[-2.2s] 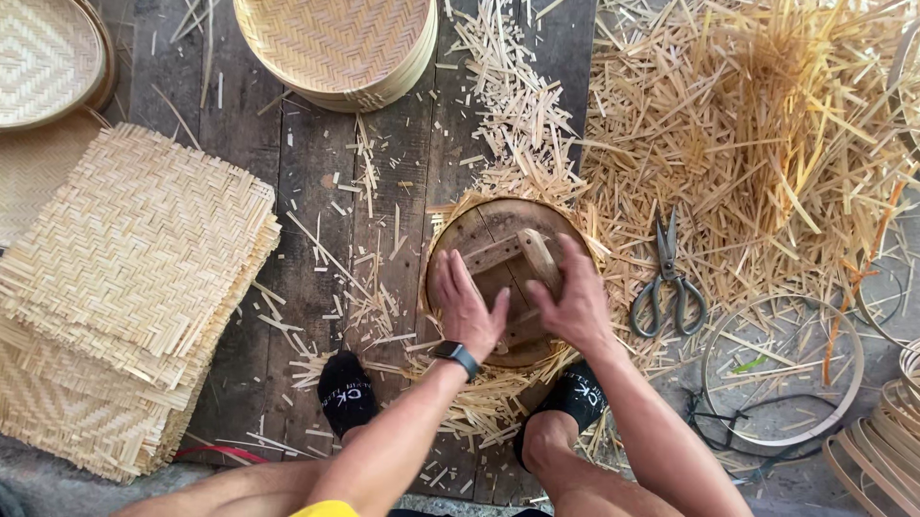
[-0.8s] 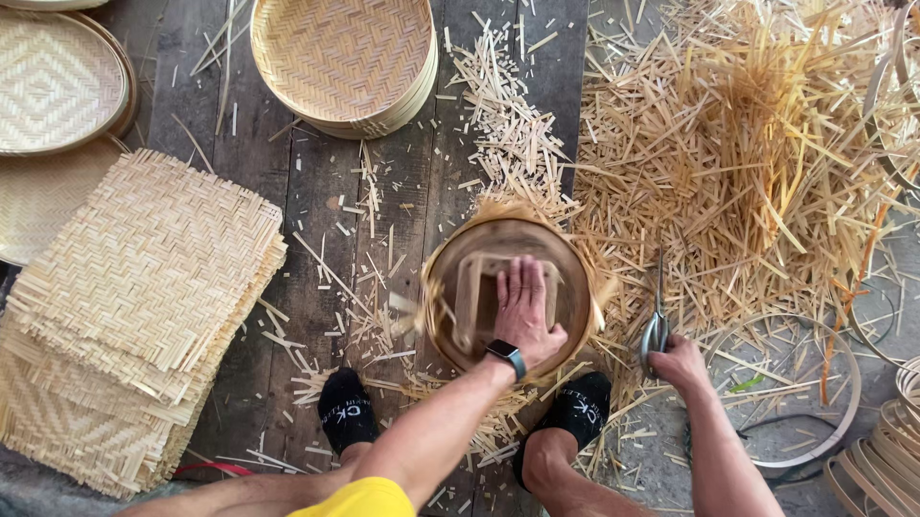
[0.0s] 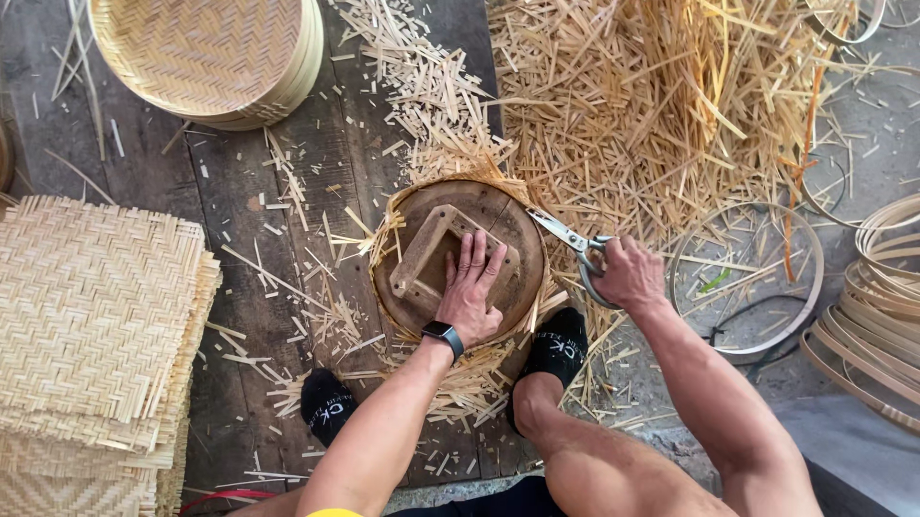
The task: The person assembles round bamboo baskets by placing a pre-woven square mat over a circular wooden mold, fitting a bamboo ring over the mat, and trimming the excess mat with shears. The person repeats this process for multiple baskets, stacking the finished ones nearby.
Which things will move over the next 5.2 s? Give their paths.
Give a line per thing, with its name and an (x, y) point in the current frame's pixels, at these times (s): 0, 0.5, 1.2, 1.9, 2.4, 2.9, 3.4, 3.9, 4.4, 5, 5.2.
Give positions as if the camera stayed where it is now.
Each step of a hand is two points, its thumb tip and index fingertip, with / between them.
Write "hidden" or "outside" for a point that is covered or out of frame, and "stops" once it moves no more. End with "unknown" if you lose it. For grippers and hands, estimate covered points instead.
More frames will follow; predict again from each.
black-handled metal shears: (581, 247) (561, 234) (547, 236) (539, 227) (527, 226) (523, 221) (517, 222) (514, 225) (522, 226) (543, 237) (507, 218)
round wooden mold: (459, 261) (456, 266) (448, 272) (449, 280) (448, 282) (445, 283) (440, 283) stops
round woven bamboo basket: (459, 261) (455, 266) (447, 271) (448, 280) (446, 282) (443, 283) (438, 282) stops
left hand: (489, 307)/(503, 244) (469, 322)/(505, 266) (493, 306)/(462, 248) (472, 339)/(475, 273) (509, 276)/(443, 234) (494, 304)/(458, 239) (478, 328)/(472, 254) (453, 341)/(480, 276) (492, 304)/(447, 253) (467, 346)/(458, 281) (468, 345)/(461, 279)
right hand: (587, 260)/(605, 248) (569, 248)/(592, 227) (566, 247)/(580, 226) (562, 235)/(565, 214) (545, 242)/(562, 211) (550, 243)/(558, 214) (545, 239)/(553, 211) (535, 236)/(552, 227) (539, 235)/(555, 224) (554, 247)/(572, 233) (520, 235)/(538, 207)

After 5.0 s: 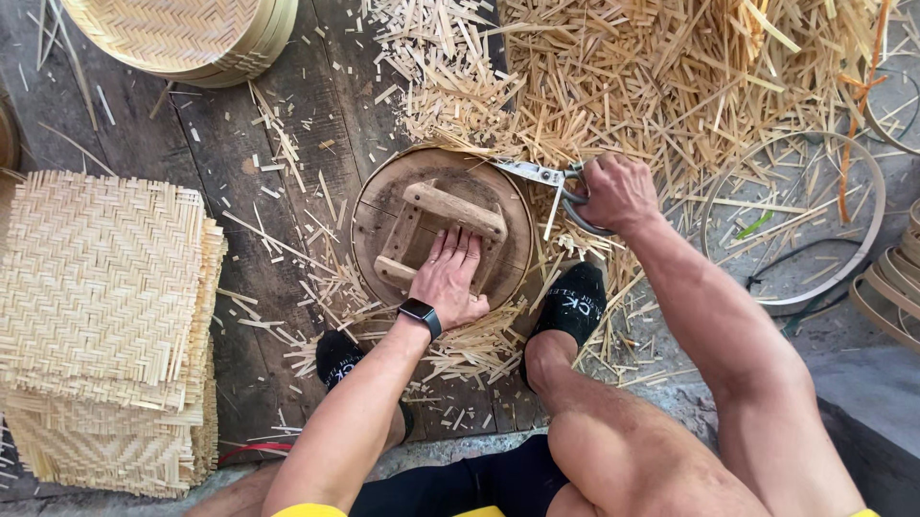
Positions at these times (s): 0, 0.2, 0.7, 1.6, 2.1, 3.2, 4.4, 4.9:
black-handled metal shears: (558, 180) (516, 160) (517, 161) (650, 145) stops
round wooden mold: (443, 234) (442, 234) (444, 237) (454, 251) (454, 251) (459, 206) (531, 231) (522, 252)
round woven bamboo basket: (443, 234) (442, 234) (444, 237) (452, 248) (453, 253) (459, 206) (331, 140) (444, 200)
left hand: (481, 301)/(468, 234) (481, 300)/(470, 231) (448, 315)/(475, 253) (442, 195)/(445, 195) (468, 164)/(456, 167) (431, 294)/(426, 289) (189, 173)/(232, 192) (352, 141)/(344, 151)
right hand: (572, 192)/(593, 175) (535, 180)/(554, 147) (545, 179)/(561, 149) (624, 184)/(681, 166) (528, 231)/(536, 237) (545, 235)/(549, 236) (593, 211)/(542, 196) (573, 258)/(560, 265)

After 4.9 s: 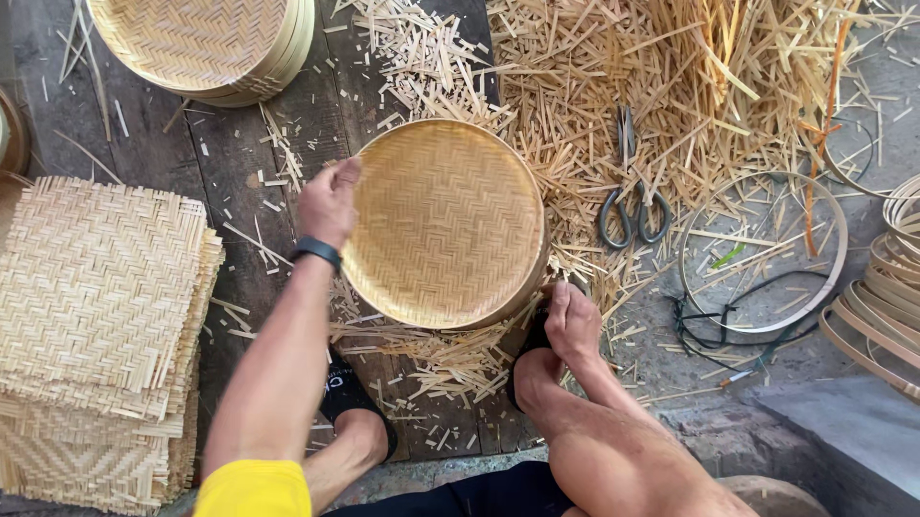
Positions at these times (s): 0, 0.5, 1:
round wooden mold: (510, 274) (502, 292) (502, 292)
round woven bamboo basket: (438, 223) (459, 187) outside
left hand: (354, 165)/(346, 174) (470, 300)/(481, 269) (237, 64)/(247, 39)
right hand: (559, 283)/(546, 290) (555, 282)/(553, 293) (557, 287)/(562, 301)

